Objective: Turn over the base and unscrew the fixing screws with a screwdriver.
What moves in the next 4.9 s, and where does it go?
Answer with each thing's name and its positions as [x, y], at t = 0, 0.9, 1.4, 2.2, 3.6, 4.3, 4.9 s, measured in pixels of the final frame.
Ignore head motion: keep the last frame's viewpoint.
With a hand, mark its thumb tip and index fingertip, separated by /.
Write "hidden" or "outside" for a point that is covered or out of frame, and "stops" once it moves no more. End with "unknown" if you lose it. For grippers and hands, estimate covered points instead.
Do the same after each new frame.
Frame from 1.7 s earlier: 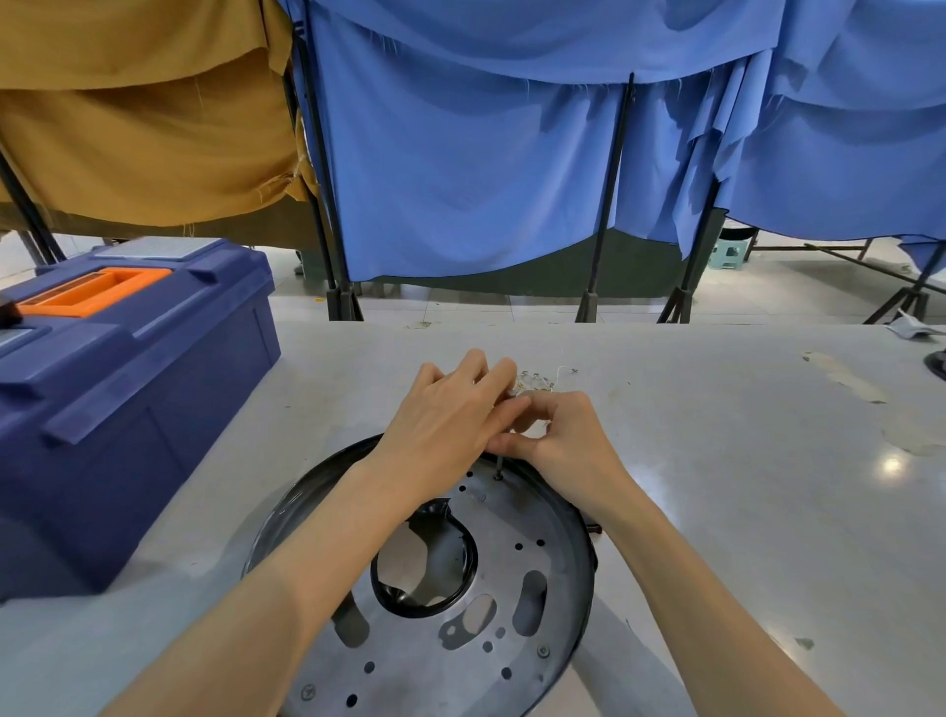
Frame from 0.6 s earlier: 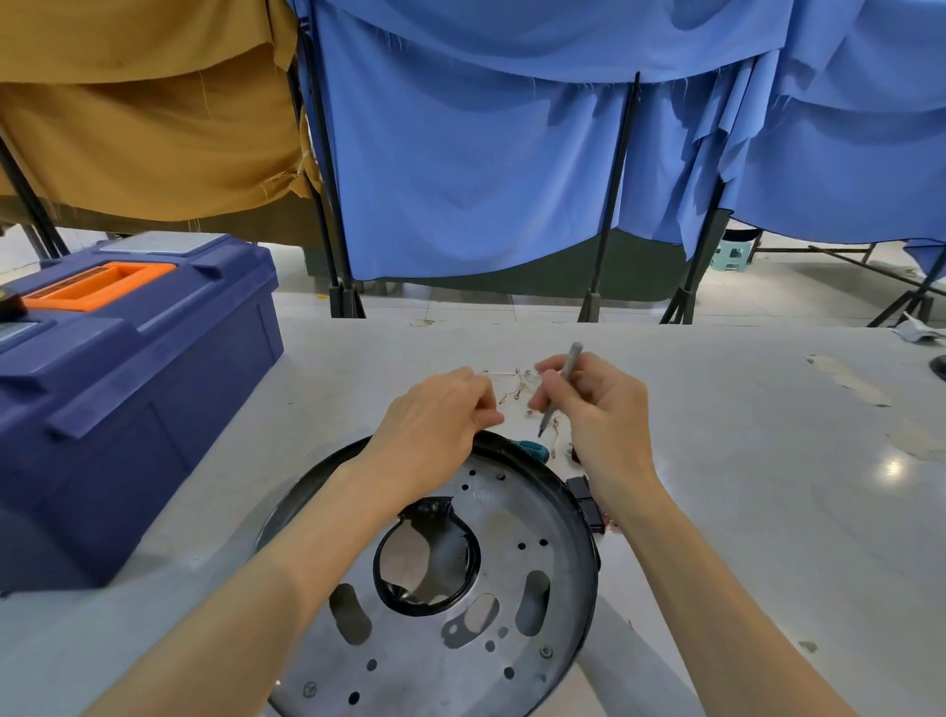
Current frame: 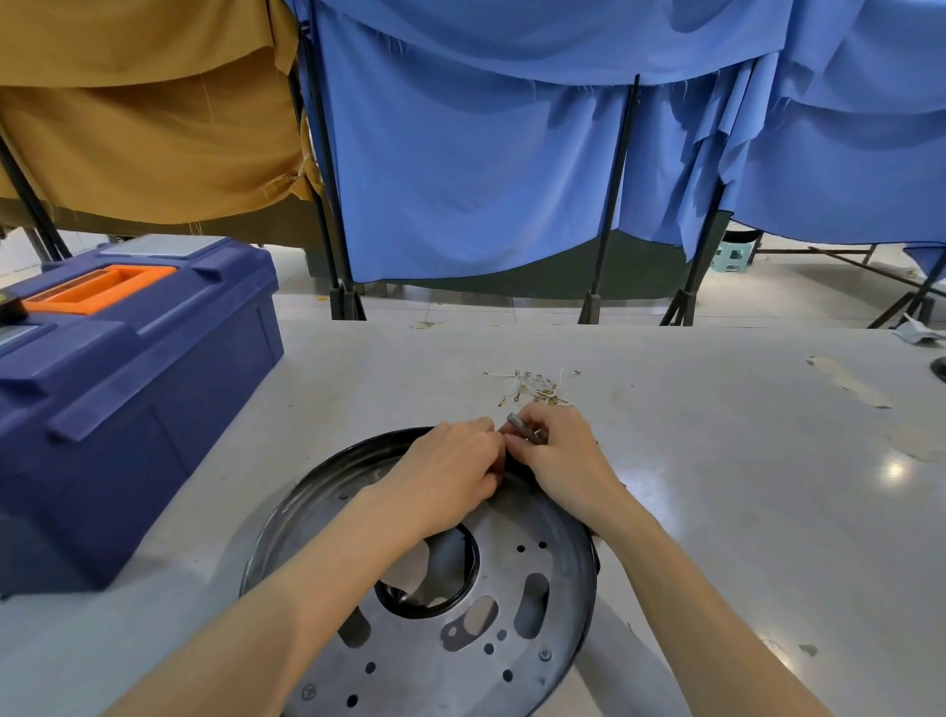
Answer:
round metal base: [421, 584] [421, 584] [421, 584] [421, 583] [421, 583] [440, 578] [421, 586]
silver screwdriver bit: [522, 429] [523, 430] [537, 417] [647, 452] [547, 455] [544, 434] [532, 440]
long metal screw: [501, 477] [501, 473] [503, 440] hidden hidden hidden hidden
left hand: [498, 459]/[495, 459] [504, 445]/[495, 444] [508, 395]/[504, 401] [493, 446]/[512, 425] [420, 428]/[399, 436] [464, 429]/[445, 424] [441, 426]/[438, 430]
right hand: [505, 438]/[501, 444] [504, 438]/[505, 449] [498, 425]/[504, 437] [631, 473]/[656, 480] [539, 475]/[538, 471] [519, 442]/[539, 461] [513, 442]/[539, 466]

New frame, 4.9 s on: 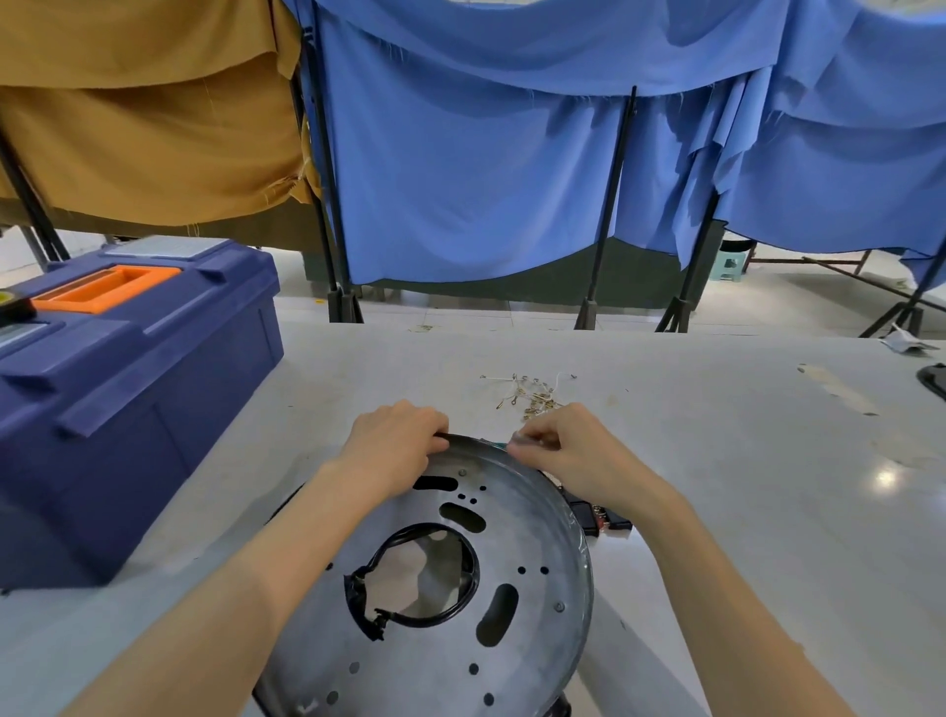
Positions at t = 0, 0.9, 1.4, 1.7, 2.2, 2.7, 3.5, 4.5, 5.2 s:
round metal base: [420, 582] [448, 594] [448, 595] [449, 594] [440, 591] stops
silver screwdriver bit: [529, 442] [484, 437] [477, 438] [464, 431] [460, 452] [457, 463] [457, 437] [458, 463] [461, 427]
left hand: [440, 427]/[436, 431] [424, 444]/[423, 448] [425, 444]/[425, 450] [428, 439]/[428, 452] [471, 399]/[458, 401] [470, 391]/[455, 405] [435, 397]/[454, 385] [461, 383]/[443, 403] [464, 402]/[485, 401]
right hand: [511, 444]/[536, 467] [486, 422]/[481, 428] [477, 428]/[470, 436] [454, 440]/[457, 441] [477, 430]/[455, 435] [446, 442]/[455, 441] [456, 437]/[456, 450] [435, 447]/[447, 441] [448, 445]/[444, 440]

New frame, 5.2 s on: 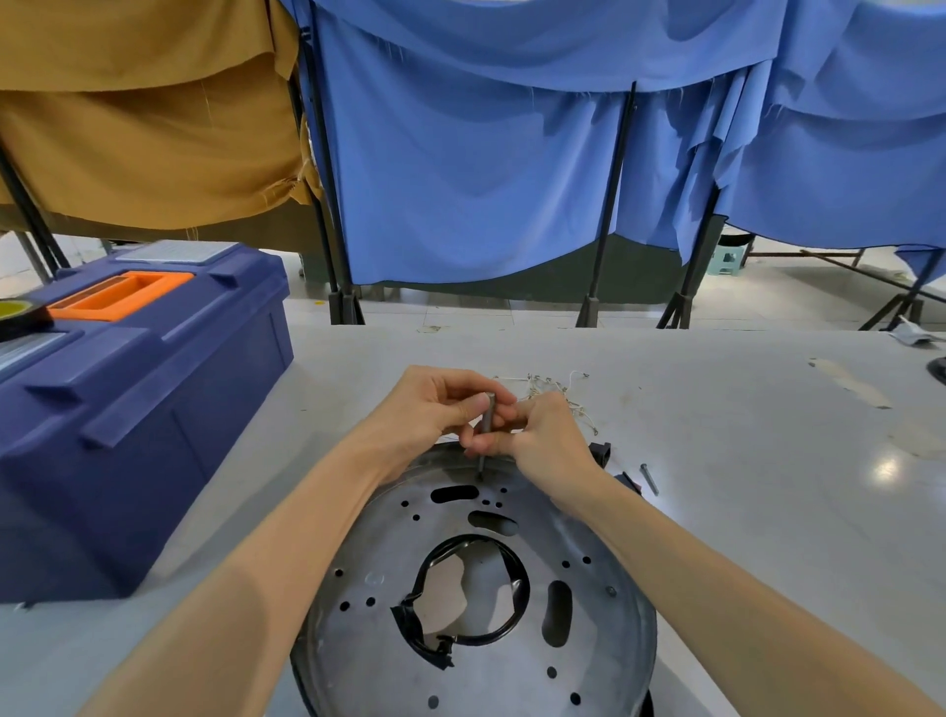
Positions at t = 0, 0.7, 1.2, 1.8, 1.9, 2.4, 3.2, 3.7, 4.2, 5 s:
silver screwdriver bit: [485, 429] [476, 431] [479, 456] [477, 460] [476, 461] [480, 471] [482, 467] [484, 467] [484, 467] [446, 388]
left hand: [487, 403]/[509, 402] [491, 412]/[490, 401] [496, 401]/[502, 409] [477, 419]/[457, 422] [482, 408]/[457, 417] [460, 412]/[461, 414] [498, 407]/[458, 416] [491, 420]/[463, 416] [499, 413]/[456, 425] [442, 371]/[421, 401]
right hand: [471, 447]/[468, 443] [462, 444]/[473, 438] [481, 442]/[477, 438] [462, 441]/[476, 440] [462, 442]/[472, 442] [463, 459]/[468, 450] [461, 456]/[469, 447] [462, 450]/[467, 443] [481, 444]/[474, 448] [502, 410]/[486, 402]

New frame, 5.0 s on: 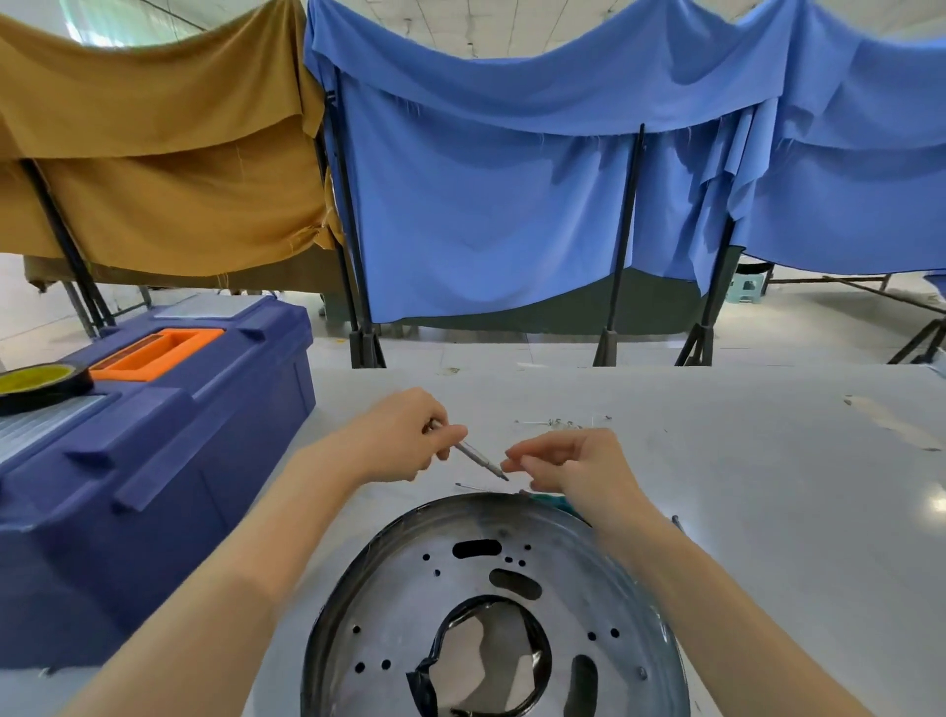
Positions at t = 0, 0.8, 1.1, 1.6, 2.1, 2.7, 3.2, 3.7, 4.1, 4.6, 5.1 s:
silver screwdriver bit: [469, 451] [403, 458] [400, 468] stops
teal-handled screwdriver: [548, 501] [522, 478] [538, 423] [550, 430] [546, 447] [536, 448] [519, 430] [514, 438] [528, 436] [515, 442] [516, 434]
left hand: [463, 422]/[442, 454] [392, 466]/[385, 474] [414, 415]/[412, 395] [536, 470]/[544, 467] [503, 477]/[482, 511] [502, 465]/[509, 478] [524, 444]/[535, 437] [529, 447]/[527, 437] [519, 447]/[539, 447] [532, 459]/[508, 465] [515, 443]/[531, 442]
right hand: [524, 462]/[508, 454] [527, 486]/[534, 476] [548, 436]/[542, 425] [549, 389]/[554, 375] [553, 413]/[562, 393] [541, 417]/[548, 390] [517, 419]/[510, 365] [496, 411]/[497, 378] [530, 415]/[517, 385] [514, 419]/[497, 379] [497, 409]/[496, 373]

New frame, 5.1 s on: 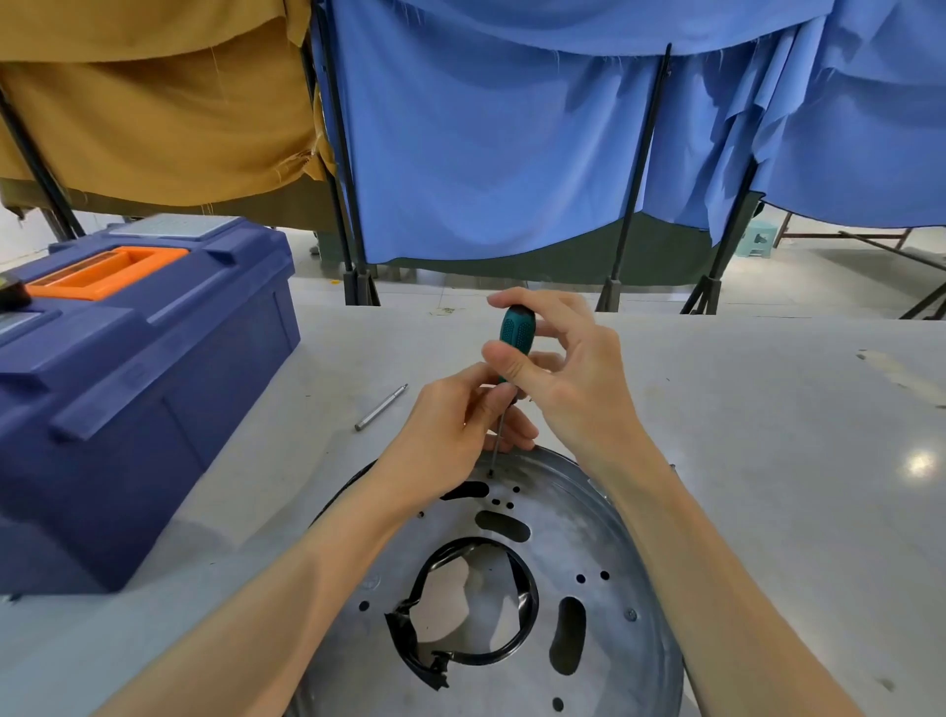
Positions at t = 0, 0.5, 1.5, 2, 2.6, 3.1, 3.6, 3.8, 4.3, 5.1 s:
left hand: [508, 383]/[526, 383] [524, 394]/[511, 379] [508, 383]/[518, 396] [511, 382]/[523, 381] [505, 387]/[522, 391] [504, 390]/[509, 392] [519, 398]/[504, 386] [509, 384]/[515, 376] stops
right hand: [489, 344]/[490, 303] [506, 351]/[483, 300] [513, 350]/[506, 277] [513, 350]/[501, 281] [510, 346]/[482, 300] [501, 345]/[486, 306] [479, 350]/[479, 303] [489, 349]/[497, 277] [498, 343]/[488, 286] [488, 346]/[493, 280]

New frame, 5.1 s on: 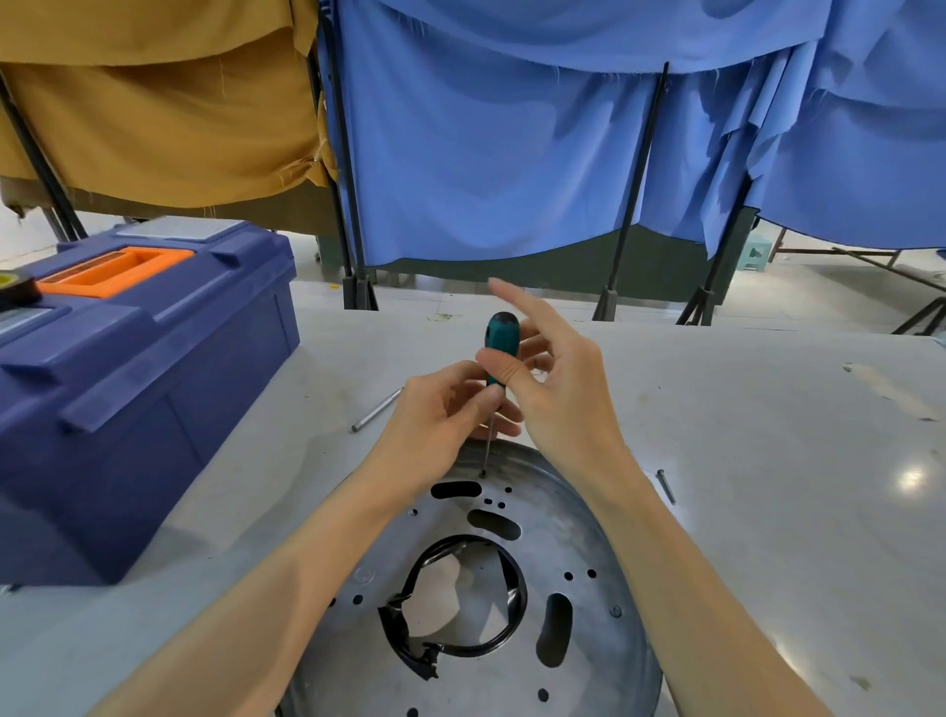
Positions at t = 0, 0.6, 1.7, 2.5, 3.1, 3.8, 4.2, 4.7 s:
left hand: [498, 391]/[513, 379] [494, 392]/[506, 392] [505, 396]/[499, 398] [514, 405]/[502, 392] [488, 382]/[508, 390] [512, 407]/[506, 389] [506, 400]/[507, 393] [511, 399]/[502, 387]
right hand: [483, 349]/[489, 286] [487, 350]/[481, 305] [487, 355]/[492, 290] [465, 360]/[476, 312] [495, 355]/[492, 287] [460, 361]/[468, 317] [480, 353]/[477, 317] [467, 354]/[475, 308]

